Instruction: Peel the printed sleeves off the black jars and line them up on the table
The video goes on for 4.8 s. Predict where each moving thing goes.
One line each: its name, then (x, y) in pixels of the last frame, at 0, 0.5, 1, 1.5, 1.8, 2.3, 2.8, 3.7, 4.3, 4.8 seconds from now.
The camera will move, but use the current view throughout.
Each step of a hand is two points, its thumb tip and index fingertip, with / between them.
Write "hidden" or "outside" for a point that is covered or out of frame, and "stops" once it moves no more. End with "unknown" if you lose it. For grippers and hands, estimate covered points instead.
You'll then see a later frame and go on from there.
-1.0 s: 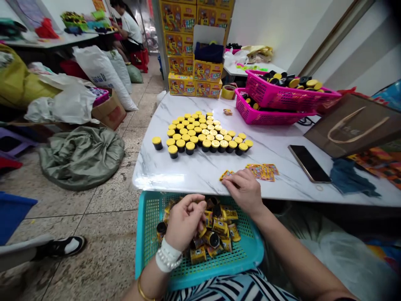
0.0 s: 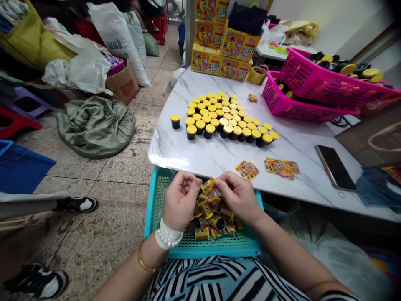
black jar with yellow lid: (175, 120) (175, 120) (175, 120) (175, 140) (199, 171) (205, 170) (205, 183) (209, 195) (215, 189) (240, 157)
yellow printed sleeve: (210, 189) (212, 192) (191, 188) (174, 177) (185, 177) (190, 175) (192, 183) (204, 195) (211, 188) (245, 151)
left hand: (203, 181)/(200, 185) (205, 197)/(207, 197) (189, 189)/(189, 193) (169, 180)/(172, 182) (182, 177)/(185, 177) (187, 173)/(188, 176) (190, 186)/(187, 177) (210, 197)/(211, 189) (217, 194)/(218, 185) (250, 156)/(246, 156)
right hand: (216, 181)/(219, 189) (218, 181)/(216, 189) (185, 148)/(188, 146) (171, 145)/(170, 138) (198, 176)/(196, 168) (203, 176)/(201, 166) (199, 192)/(199, 175) (212, 201)/(209, 186) (221, 195)/(222, 183) (255, 164)/(250, 157)

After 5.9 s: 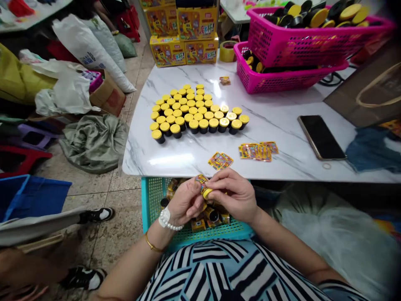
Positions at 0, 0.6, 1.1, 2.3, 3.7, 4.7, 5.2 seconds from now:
black jar with yellow lid: (206, 191) (176, 218) (182, 220) (185, 208) (185, 213) hidden hidden
yellow printed sleeve: (202, 183) (175, 213) (180, 215) (182, 207) (184, 208) hidden hidden
yellow printed sleeve: hidden hidden hidden hidden (205, 171) (188, 184) (178, 194)
left hand: (199, 181)/(205, 189) (174, 207)/(182, 213) (177, 210)/(187, 218) (186, 212)/(190, 205) (182, 206)/(185, 221) (184, 189)/(187, 185) (182, 194)/(182, 181)
right hand: (208, 195)/(206, 190) (179, 224)/(173, 220) (185, 224)/(179, 218) (189, 213)/(193, 209) (190, 215)/(186, 212) (198, 184)/(194, 181) (187, 194)/(187, 192)

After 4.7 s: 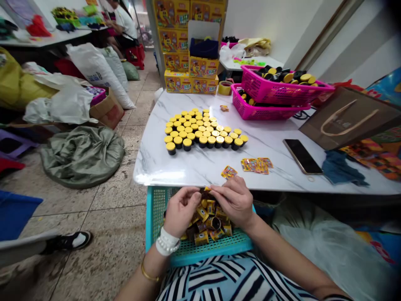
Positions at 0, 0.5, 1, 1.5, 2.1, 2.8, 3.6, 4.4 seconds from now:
black jar with yellow lid: (171, 148) (171, 148) (171, 148) (171, 148) (171, 148) (171, 148) (171, 148) (187, 159)
yellow printed sleeve: (207, 190) (197, 200) (200, 209) (194, 210) (180, 206) (174, 208) (161, 208) (159, 195)
left hand: (202, 195)/(201, 193) (200, 200)/(195, 190) (192, 203)/(192, 210) (185, 211)/(191, 208) (166, 208)/(167, 207) (170, 207)/(171, 206) (162, 207)/(170, 205) (158, 196)/(163, 193)
right hand: (213, 191)/(210, 188) (203, 201)/(203, 199) (204, 199)/(209, 210) (203, 199)/(206, 211) (188, 199)/(192, 209) (185, 199)/(187, 207) (170, 164)/(160, 161) (181, 167)/(175, 167)

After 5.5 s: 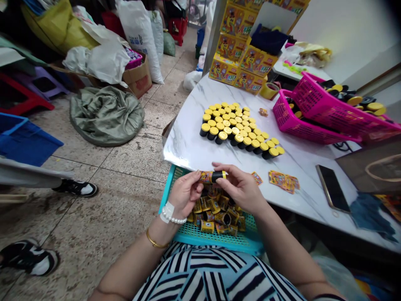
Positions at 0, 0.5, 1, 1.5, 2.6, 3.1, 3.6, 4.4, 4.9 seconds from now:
black jar with yellow lid: (219, 176) (215, 192) (216, 196) (220, 200) (225, 212) (227, 208) (226, 211) (232, 212) (231, 214)
yellow printed sleeve: (206, 176) (206, 188) (212, 193) (217, 199) (222, 206) (225, 207) (224, 209) (229, 210) (229, 210)
left hand: (204, 173)/(204, 177) (212, 195)/(210, 184) (218, 190)/(219, 189) (221, 206)/(222, 194) (226, 210)/(225, 203) (231, 215)/(227, 203) (228, 218)/(229, 206) (235, 214)/(235, 209) (230, 204)/(230, 211)
right hand: (218, 182)/(213, 171) (214, 200)/(213, 183) (222, 202)/(218, 188) (225, 208)/(227, 199) (230, 211)/(230, 207) (233, 214)/(232, 203) (228, 218)/(228, 208) (237, 217)/(235, 212) (234, 220)/(234, 211)

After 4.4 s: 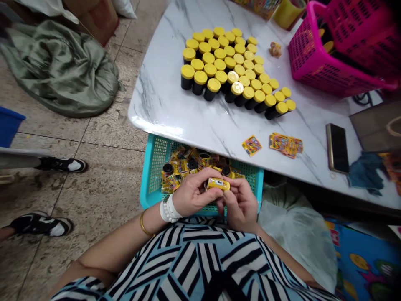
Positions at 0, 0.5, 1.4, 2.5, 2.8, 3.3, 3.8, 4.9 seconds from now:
yellow printed sleeve: (252, 145) (252, 145) (261, 141) (240, 154) (236, 162) (231, 156) (221, 158) (214, 157)
left hand: (222, 189)/(223, 182) (216, 178)/(218, 184) (235, 167)/(226, 162) (223, 133)/(221, 152) (236, 161)/(227, 163) (229, 155)/(220, 156) (222, 159)/(212, 164) (212, 162)/(211, 162)
right hand: (224, 192)/(223, 185) (221, 195)/(221, 186) (251, 146)/(246, 148) (246, 154)/(243, 156) (244, 158)/(236, 162) (233, 164)/(229, 158) (229, 155)/(224, 159) (219, 160)/(217, 162)

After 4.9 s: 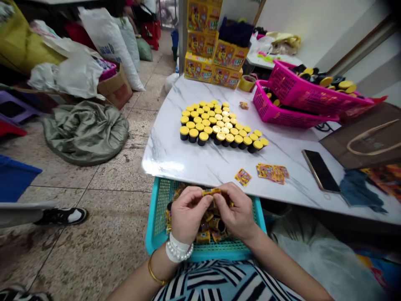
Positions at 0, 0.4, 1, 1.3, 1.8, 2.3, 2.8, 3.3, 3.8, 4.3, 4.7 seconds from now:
black jar with yellow lid: (203, 138) (203, 138) (203, 138) (201, 138) (204, 145) (205, 138) (206, 145) (205, 137) (197, 148) (200, 142) (199, 142)
yellow printed sleeve: (212, 192) (198, 183) (191, 140) (194, 142) (198, 147) (195, 141) (196, 144) (192, 137) (192, 144) (198, 139) (198, 139)
left hand: (211, 197)/(211, 197) (195, 186)/(195, 189) (191, 137)/(187, 145) (193, 138)/(189, 147) (197, 145)/(194, 148) (193, 139)/(188, 143) (195, 137)/(191, 144) (189, 138)/(185, 140) (203, 143)/(199, 140) (202, 139)/(198, 140) (204, 143)/(201, 137)
right hand: (217, 194)/(216, 196) (203, 185)/(204, 193) (200, 136)/(202, 130) (203, 143)/(201, 139) (206, 145)/(206, 140) (211, 134)/(209, 130) (207, 146)/(207, 137) (208, 142)/(211, 132) (201, 152)/(200, 139) (205, 146)/(203, 134) (203, 147)/(204, 139)

